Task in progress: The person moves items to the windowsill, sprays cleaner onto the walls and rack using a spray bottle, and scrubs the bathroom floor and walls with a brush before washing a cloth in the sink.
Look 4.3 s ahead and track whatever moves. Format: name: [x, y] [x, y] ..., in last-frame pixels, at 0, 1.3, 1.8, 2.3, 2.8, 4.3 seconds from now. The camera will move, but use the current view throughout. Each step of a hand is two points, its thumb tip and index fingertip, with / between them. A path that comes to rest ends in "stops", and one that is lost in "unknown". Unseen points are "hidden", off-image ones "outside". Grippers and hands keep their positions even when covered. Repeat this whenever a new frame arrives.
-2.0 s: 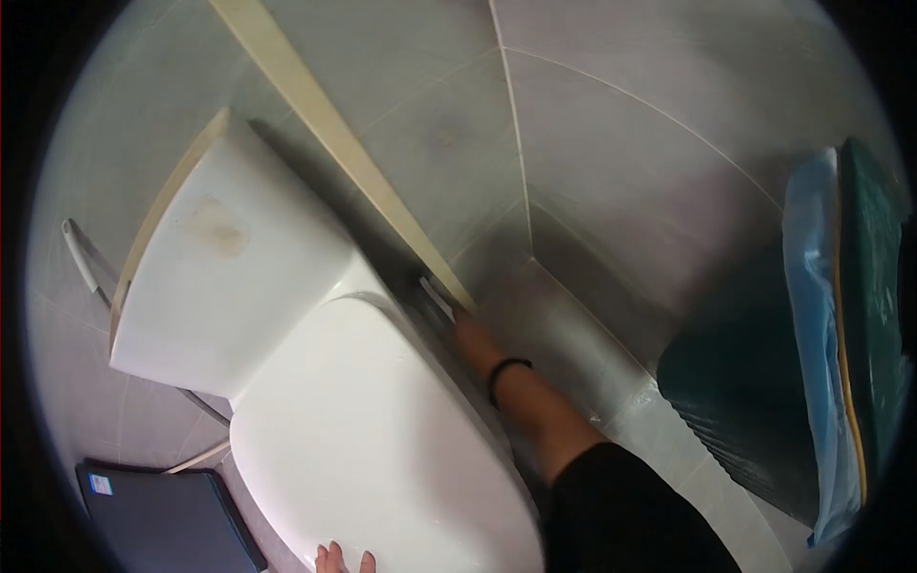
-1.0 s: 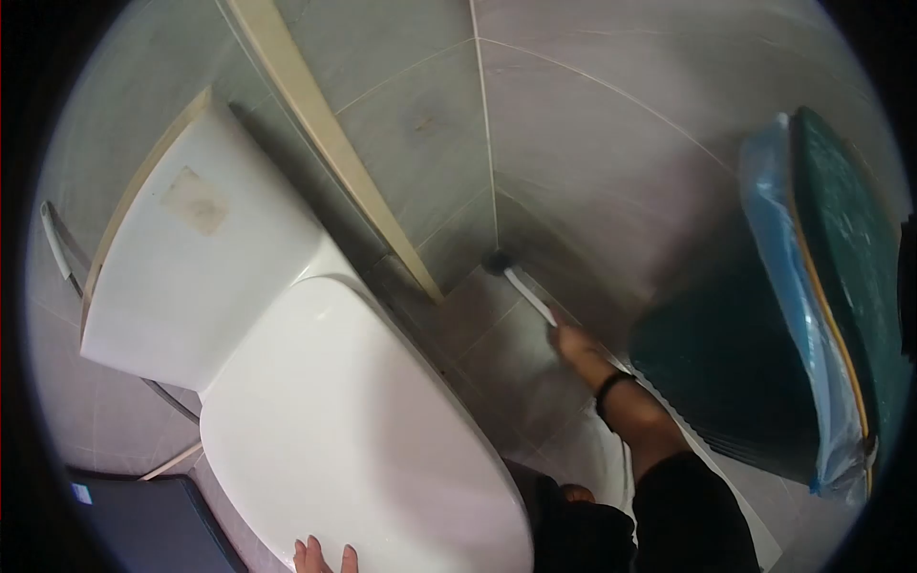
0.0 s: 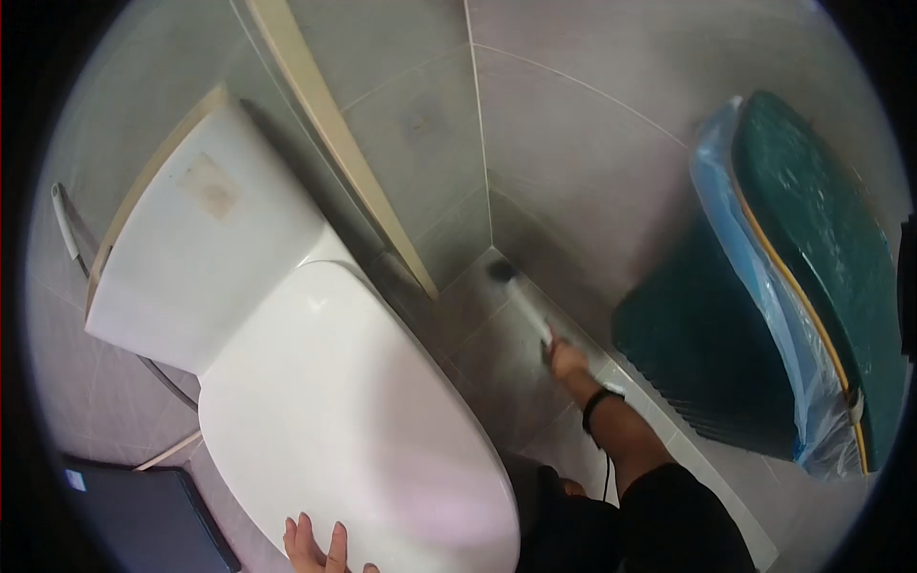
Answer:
white-handled brush with grey bristles: [529, 309] [504, 416] [492, 401] [548, 345] [486, 395] [418, 326]
left hand: [367, 565]/[339, 526] outside/[334, 553] outside/[332, 540] [358, 566]/[330, 529] [352, 564]/[324, 528] [342, 553]/[318, 515]
right hand: [540, 354]/[540, 340] [537, 452]/[527, 427] [524, 433]/[521, 422] [544, 402]/[553, 383] [523, 421]/[514, 397] [447, 356]/[440, 341]

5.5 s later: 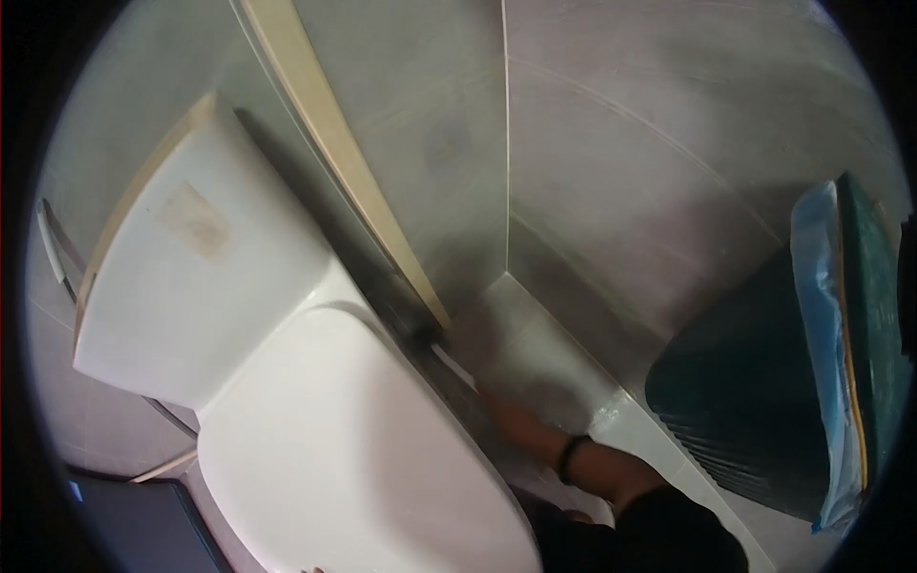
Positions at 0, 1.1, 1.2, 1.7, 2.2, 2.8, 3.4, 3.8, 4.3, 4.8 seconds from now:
white-handled brush with grey bristles: hidden [549, 444] [587, 426] [649, 455] [660, 465] [570, 476] [469, 335] [441, 340] [480, 317] [466, 332]

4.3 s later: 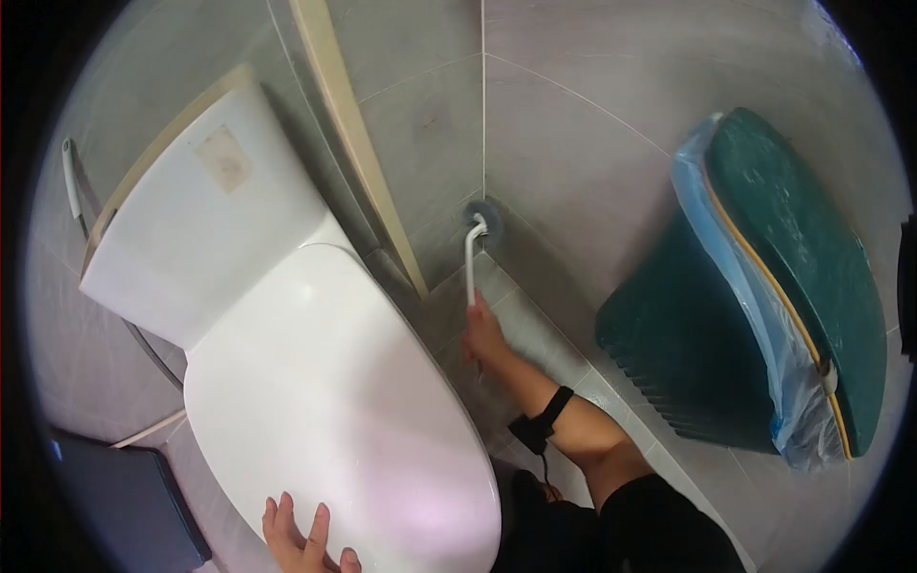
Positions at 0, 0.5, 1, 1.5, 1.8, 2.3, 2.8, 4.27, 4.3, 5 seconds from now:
white-handled brush with grey bristles: [470, 272] [457, 280] [440, 300] [469, 264] [479, 256] [528, 292] [594, 340] [545, 324] [546, 331] [509, 291]
right hand: [462, 321]/[460, 310] [465, 330]/[467, 304] [460, 348]/[457, 326] [469, 320]/[470, 296] [471, 309]/[473, 288] [531, 339]/[535, 314] [597, 390]/[602, 369] [563, 350]/[568, 346] [569, 353]/[574, 347] [531, 330]/[527, 307]

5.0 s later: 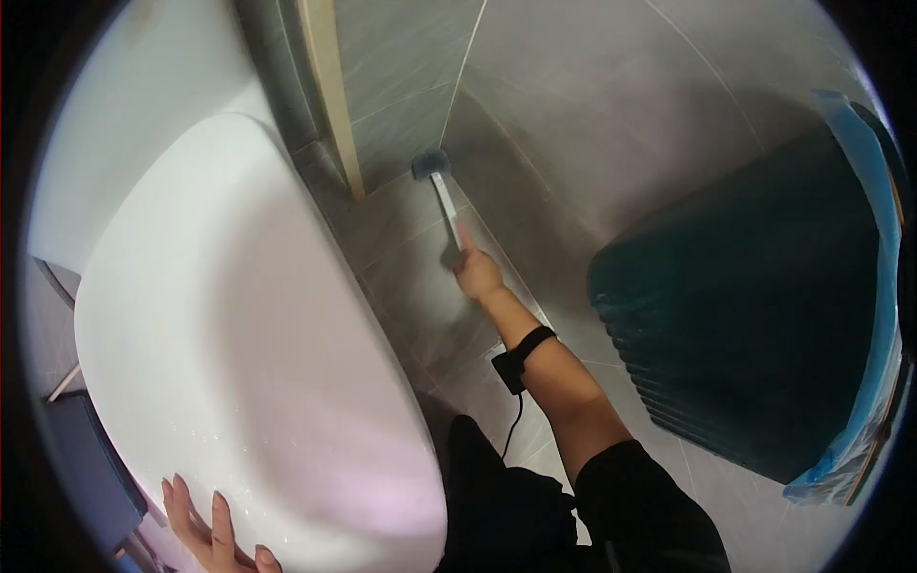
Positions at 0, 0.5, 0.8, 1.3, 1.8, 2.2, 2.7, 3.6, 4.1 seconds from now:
white-handled brush with grey bristles: [449, 209] [539, 344] [506, 308] [407, 318] [381, 247] [332, 209] [386, 279] [386, 163] outside
left hand: [259, 545]/[218, 492] [260, 543]/[220, 490] [260, 546]/[225, 497] [255, 544]/[215, 489] [257, 550]/[221, 501] [267, 558]/[228, 514] [263, 555]/[213, 506] [249, 542]/[207, 489] [245, 538]/[199, 484]
right hand: [467, 259]/[466, 231] [549, 397]/[550, 368] [515, 363]/[516, 334] [459, 351]/[453, 324] [412, 292]/[408, 268] [361, 253]/[350, 226] [419, 324]/[409, 294] [382, 222]/[395, 191] [378, 100]/[404, 34]

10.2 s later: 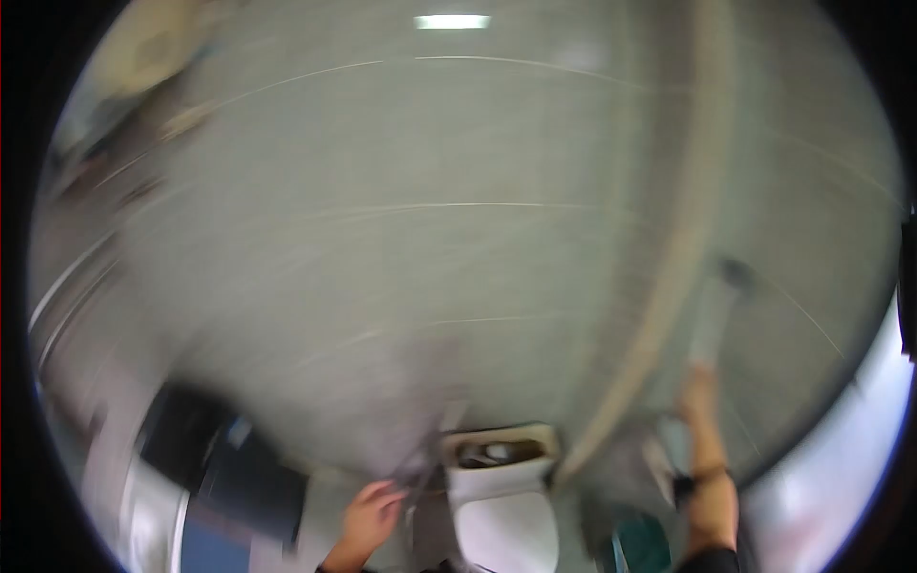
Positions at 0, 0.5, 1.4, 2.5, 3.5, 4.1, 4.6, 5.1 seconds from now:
white-handled brush with grey bristles: [712, 324] [575, 390] [366, 498] [290, 564] outside outside outside hidden
beige cloth: hidden [155, 572] [155, 572] [148, 560] [149, 551] hidden hidden hidden
left hand: [394, 505]/[399, 495] outside unknown
right hand: [690, 378]/[696, 368] [555, 444]/[556, 430] [371, 517]/[375, 512] outside outside outside unknown

